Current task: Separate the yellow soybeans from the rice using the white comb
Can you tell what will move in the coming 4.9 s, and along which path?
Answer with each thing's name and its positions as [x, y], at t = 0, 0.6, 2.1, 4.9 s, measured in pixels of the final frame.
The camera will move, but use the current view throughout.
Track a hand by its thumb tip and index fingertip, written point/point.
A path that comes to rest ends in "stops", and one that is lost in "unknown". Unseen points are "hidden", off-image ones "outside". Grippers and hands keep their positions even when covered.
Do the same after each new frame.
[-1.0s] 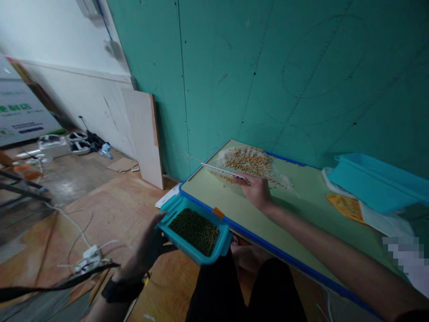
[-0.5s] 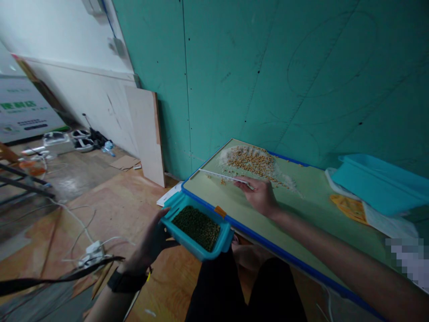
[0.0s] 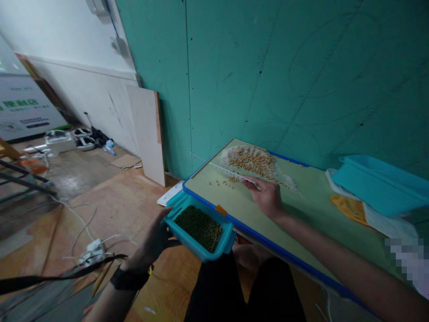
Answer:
white slotted comb: [234, 174] [232, 185] [239, 209] [244, 189]
teal plastic tub of beans: [198, 229] [208, 237] [214, 241] [221, 246]
left hand: [170, 213]/[173, 209] [177, 216]/[183, 216] [183, 218]/[191, 221] [192, 215]/[197, 226]
right hand: [243, 182]/[238, 179] [242, 190]/[236, 187] [251, 212]/[243, 209] [254, 196]/[248, 193]

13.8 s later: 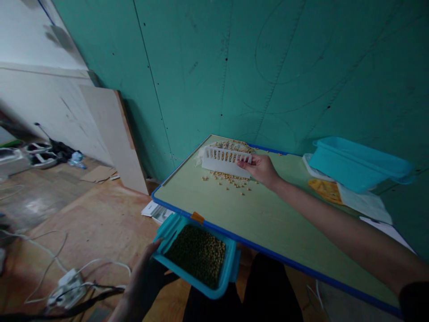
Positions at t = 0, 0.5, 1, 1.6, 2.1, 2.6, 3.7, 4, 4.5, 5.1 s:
white slotted comb: [227, 162] [226, 165] [223, 171] [222, 178] [217, 179] [227, 189] [255, 201] [236, 203] [222, 237] [266, 191]
teal plastic tub of beans: [196, 255] [202, 257] [206, 260] [206, 261] [204, 258] [207, 262] [207, 254] [207, 255] [211, 256] [213, 252]
left hand: [161, 238]/[172, 239] [162, 240]/[173, 238] [167, 239]/[181, 236] [169, 239]/[184, 237] [165, 240]/[180, 241] [163, 244]/[179, 251] [168, 237]/[182, 233] [167, 232]/[181, 235] [171, 232]/[185, 232] [178, 233]/[188, 228]
right hand: [232, 163]/[237, 164] [233, 167]/[237, 170] [230, 172]/[232, 173] [231, 180]/[232, 178] [225, 180]/[230, 179] [238, 190]/[238, 185] [270, 205]/[268, 214] [248, 210]/[244, 215] [251, 246]/[237, 244] [280, 195]/[276, 198]

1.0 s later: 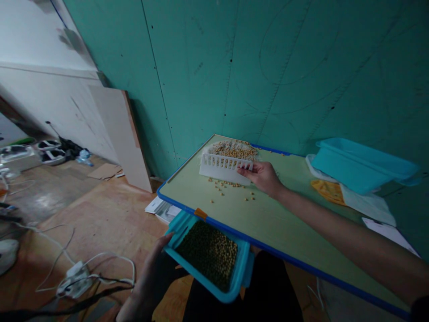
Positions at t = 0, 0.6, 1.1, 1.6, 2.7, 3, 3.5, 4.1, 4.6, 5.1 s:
white slotted comb: [227, 169] [226, 176] [221, 177] [230, 186] [258, 199] [239, 200] [225, 232] [269, 189] [262, 193] [250, 199]
teal plastic tub of beans: [208, 255] [209, 255] [207, 253] [210, 256] [210, 250] [209, 250] [213, 251] [216, 248] [217, 250] hidden
left hand: [172, 234]/[185, 231] [173, 233]/[188, 232] [170, 234]/[184, 236] [168, 237]/[183, 245] [172, 231]/[185, 228] [172, 227]/[185, 230] [176, 227]/[189, 228] [182, 228]/[191, 224] [183, 230]/[190, 227] unknown
right hand: [233, 170]/[235, 171] [234, 178]/[235, 177] [228, 178]/[233, 177] [241, 187]/[241, 183] [272, 202]/[269, 211] [250, 207]/[247, 212] [253, 241]/[239, 239] [282, 194]/[278, 196] [276, 197]/[272, 200] [264, 206]/[259, 203]

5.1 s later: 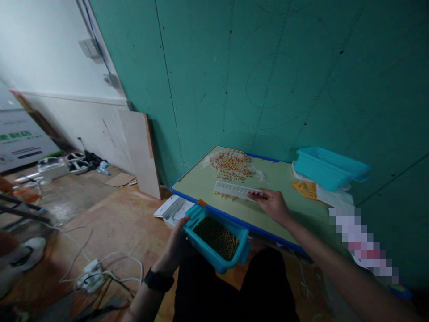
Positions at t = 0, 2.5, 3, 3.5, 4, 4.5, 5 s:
white slotted comb: [238, 191] [256, 177] [250, 179] [245, 183] [238, 183] [285, 197] [265, 201]
right hand: [246, 194]/[245, 195] [262, 177]/[264, 181] [257, 180]/[258, 184] [254, 184]/[255, 188] [245, 185]/[246, 186] [294, 198]/[295, 208] [272, 210]/[271, 218]

